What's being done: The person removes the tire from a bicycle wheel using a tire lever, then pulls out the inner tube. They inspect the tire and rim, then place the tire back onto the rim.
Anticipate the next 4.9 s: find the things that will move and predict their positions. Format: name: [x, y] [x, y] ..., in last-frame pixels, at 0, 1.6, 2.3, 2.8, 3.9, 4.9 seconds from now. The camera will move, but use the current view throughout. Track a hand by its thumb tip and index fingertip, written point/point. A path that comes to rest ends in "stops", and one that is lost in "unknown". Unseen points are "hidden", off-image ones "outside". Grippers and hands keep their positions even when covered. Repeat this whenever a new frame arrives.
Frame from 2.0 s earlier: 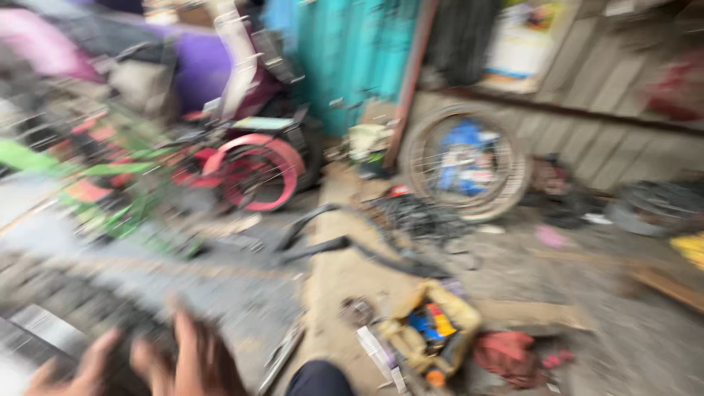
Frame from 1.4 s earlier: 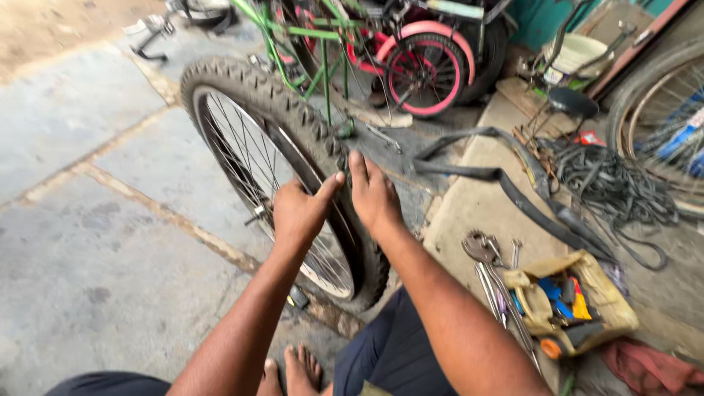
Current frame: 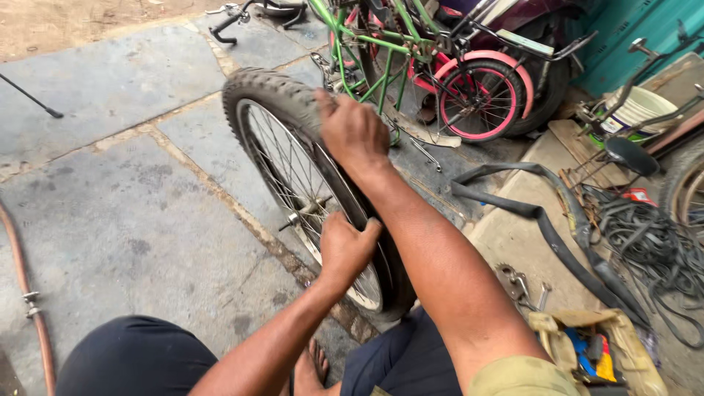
black knobby bicycle tire: [317, 187] [365, 115] [390, 102] [368, 112] stops
spoked metal bicycle wheel rim: [308, 207] [212, 230] [221, 220] [218, 214] [224, 231] [219, 233]
thin rusty rubber rim strip: hidden [187, 271] [225, 227] [229, 203] [252, 219] [247, 225]
left hand: [371, 225]/[364, 230] [183, 192]/[167, 195] [179, 176]/[198, 182] [173, 152]/[167, 150] [228, 217]/[217, 195] [225, 228]/[211, 197]
right hand: [325, 99]/[342, 113] [419, 89]/[442, 63] [420, 128]/[438, 108] [296, 295]/[310, 255] [306, 278]/[313, 242] [292, 276]/[299, 244]

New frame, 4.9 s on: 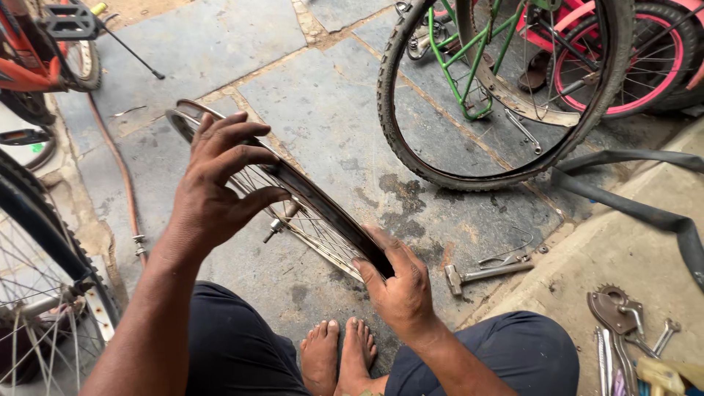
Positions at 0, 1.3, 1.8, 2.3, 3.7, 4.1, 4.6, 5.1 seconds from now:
spoked metal bicycle wheel rim: [284, 204] [255, 180] [270, 205] [273, 201] [298, 195] [304, 191] [281, 194] [279, 206]
thin rusty rubber rim strip: [313, 198] [324, 190] [333, 176] [340, 174] [374, 173] [375, 180] [349, 185] [340, 193]
left hand: [290, 199]/[277, 163] [331, 207]/[307, 180] [350, 196]/[317, 168] [354, 201]/[329, 166] [372, 216]/[359, 168] [359, 207]/[349, 156] [338, 197]/[319, 157] [324, 200]/[301, 154]
right hand: [355, 260]/[367, 226] [346, 210]/[334, 181] [343, 183]/[347, 176] [352, 187]/[361, 171] [391, 189]/[399, 182] [390, 206]/[406, 190] unknown

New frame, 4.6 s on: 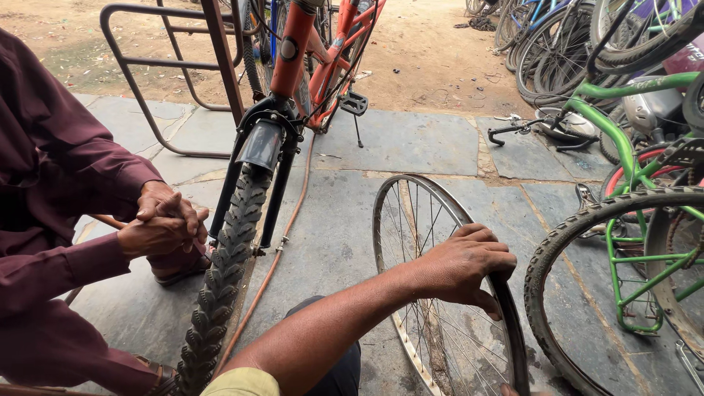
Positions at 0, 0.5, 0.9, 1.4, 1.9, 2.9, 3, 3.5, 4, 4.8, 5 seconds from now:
spoked metal bicycle wheel rim: [445, 291] [443, 300] [443, 298] [470, 310] [475, 324] [476, 325] [479, 327] [478, 340] [475, 332] [416, 250] [421, 246]
thin rusty rubber rim strip: [510, 319] [502, 321] [493, 347] [503, 315] [524, 301] [530, 236] [534, 243] [531, 237] [537, 296] [475, 333] [487, 332]
left hand: [494, 323]/[494, 282] [484, 318]/[483, 272] [480, 334]/[483, 284] [494, 313]/[483, 276] [501, 358]/[497, 321] [497, 375]/[500, 337] [496, 379]/[501, 345] outside/[507, 384] [498, 383]/[496, 340] [414, 184]/[406, 179] [427, 185]/[414, 168]

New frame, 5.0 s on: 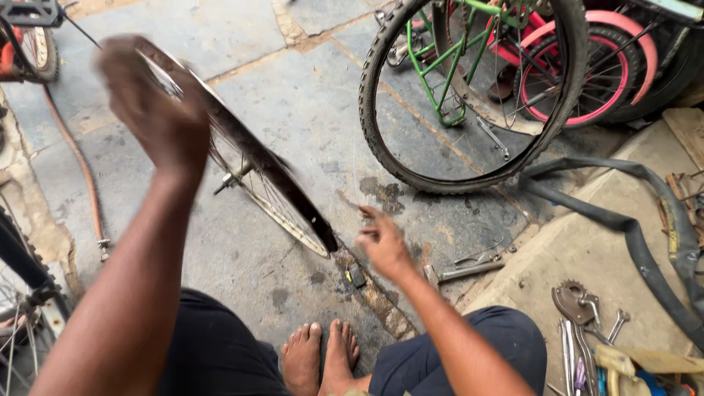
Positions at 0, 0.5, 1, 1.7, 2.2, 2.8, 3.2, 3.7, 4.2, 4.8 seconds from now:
spoked metal bicycle wheel rim: [236, 160] [289, 197] [295, 199] [277, 185] [238, 165] [243, 167] [269, 173] [242, 162] [233, 162] [202, 147]
thin rusty rubber rim strip: [352, 205] [335, 185] [419, 200] [366, 208] [406, 253] [363, 225] [384, 256] [404, 247] [404, 269] [403, 253]
left hand: [193, 78]/[159, 59] [261, 71]/[259, 118] [207, 63]/[221, 113] [348, 133]/[322, 146] [229, 64]/[225, 95] [291, 105]/[259, 134] [293, 93]/[276, 118] [213, 61]/[205, 92] [178, 84]/[181, 107] [313, 339]/[311, 325]
right hand: [362, 235]/[361, 209] [336, 201]/[331, 191] [456, 208]/[455, 199] [375, 171]/[368, 168] [502, 249]/[508, 246] [353, 218]/[356, 189] [367, 186]/[359, 185] [485, 252]/[487, 246] [513, 277]/[516, 272] [534, 232]/[537, 234]

